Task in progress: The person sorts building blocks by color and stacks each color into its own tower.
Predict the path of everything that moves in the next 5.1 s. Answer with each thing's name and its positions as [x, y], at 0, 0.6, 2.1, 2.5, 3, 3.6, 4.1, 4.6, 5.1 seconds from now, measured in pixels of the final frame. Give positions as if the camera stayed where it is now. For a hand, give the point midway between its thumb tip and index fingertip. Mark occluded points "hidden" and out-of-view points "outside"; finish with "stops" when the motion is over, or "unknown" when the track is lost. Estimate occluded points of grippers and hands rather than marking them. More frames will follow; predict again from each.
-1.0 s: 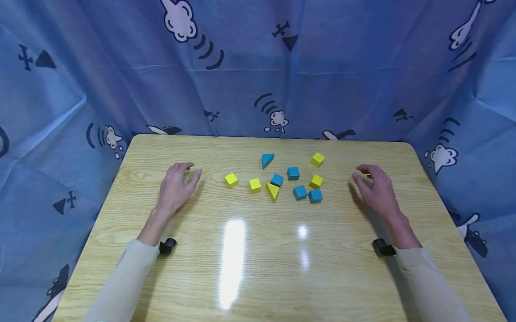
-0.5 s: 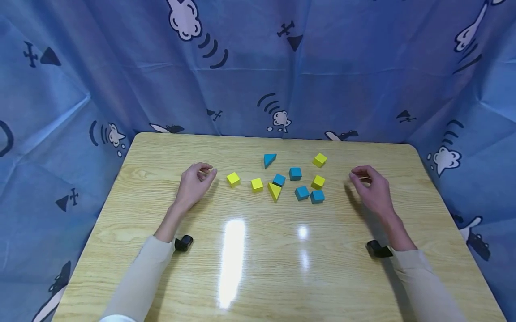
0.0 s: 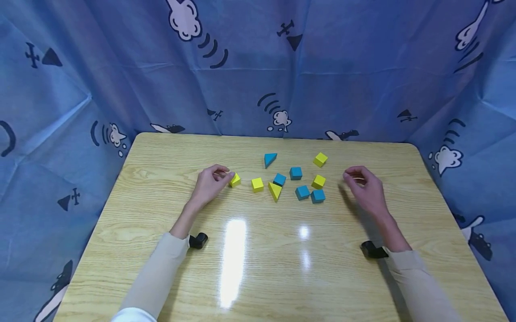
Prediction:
yellow cube: [235, 180] [234, 178] [222, 200] [214, 205] [204, 211] [196, 212] stops
left hand: [241, 173] [247, 177] [236, 202] [228, 207] [218, 212] [209, 214] stops
right hand: [354, 173] [348, 173] [316, 169] [306, 169] [293, 168] [276, 172] [265, 180] [264, 187] [259, 192]

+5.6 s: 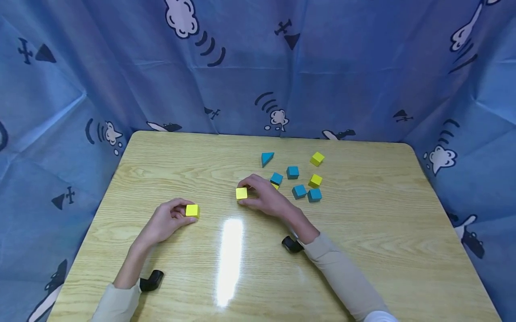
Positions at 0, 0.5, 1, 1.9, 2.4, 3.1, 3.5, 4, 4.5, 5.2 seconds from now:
yellow cube: [242, 193] [229, 201] [215, 207] [204, 210] stops
right hand: [248, 196] [235, 203] [222, 210] [211, 214] [215, 208] [254, 183] [285, 172] [315, 167] [322, 176] [321, 176]

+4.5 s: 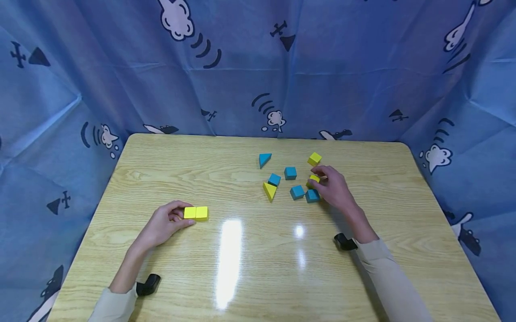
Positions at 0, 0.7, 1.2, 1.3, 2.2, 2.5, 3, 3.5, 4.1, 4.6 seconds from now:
yellow cube: [314, 180] [314, 179] [311, 178] [309, 177] [285, 176] [276, 177] [254, 179] [230, 188] [207, 200] [193, 208]
right hand: [320, 176] [319, 176] [318, 176] [316, 176] [289, 175] [279, 175] [260, 180] [237, 189] [214, 201] [200, 209]

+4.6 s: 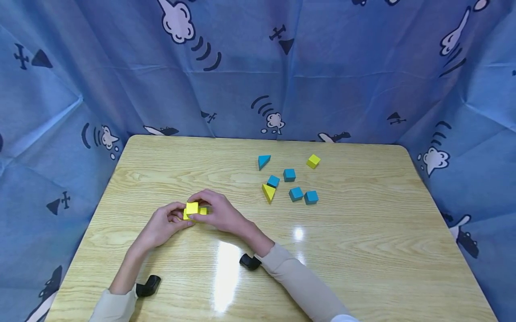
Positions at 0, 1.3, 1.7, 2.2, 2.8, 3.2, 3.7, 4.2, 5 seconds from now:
right hand: [199, 210] [193, 214] [202, 208] [226, 193] [257, 181] [276, 176] [297, 164] [313, 160] [320, 159]

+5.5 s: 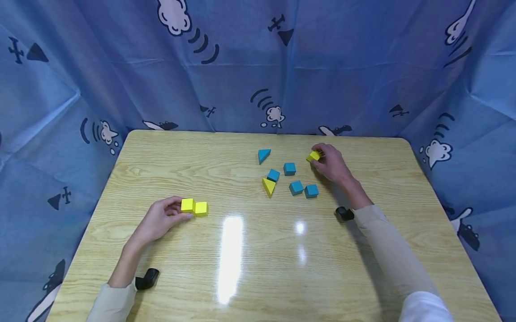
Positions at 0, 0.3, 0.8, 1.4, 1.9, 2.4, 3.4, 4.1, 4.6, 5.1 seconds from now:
yellow cube: [314, 157] [313, 156] [302, 158] [286, 165] [270, 172] [251, 178] [213, 195] [201, 202] stops
right hand: [321, 155] [320, 155] [310, 157] [295, 164] [279, 172] [259, 179] [224, 196] [210, 204] stops

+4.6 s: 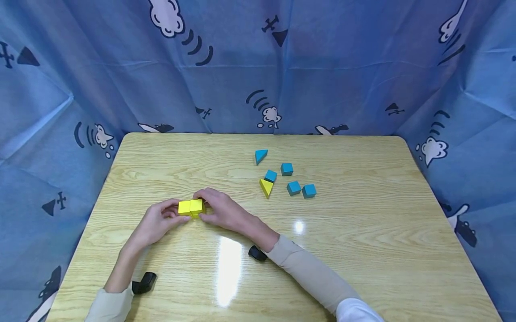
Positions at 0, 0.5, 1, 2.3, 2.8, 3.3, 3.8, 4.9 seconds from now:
yellow triangular block: [266, 186] [266, 186] [266, 186] [266, 184] [260, 190] [258, 192] [247, 191] [212, 190]
right hand: [206, 207] [206, 208] [218, 201] [273, 184] [270, 190] [267, 192] [255, 192] [220, 190]

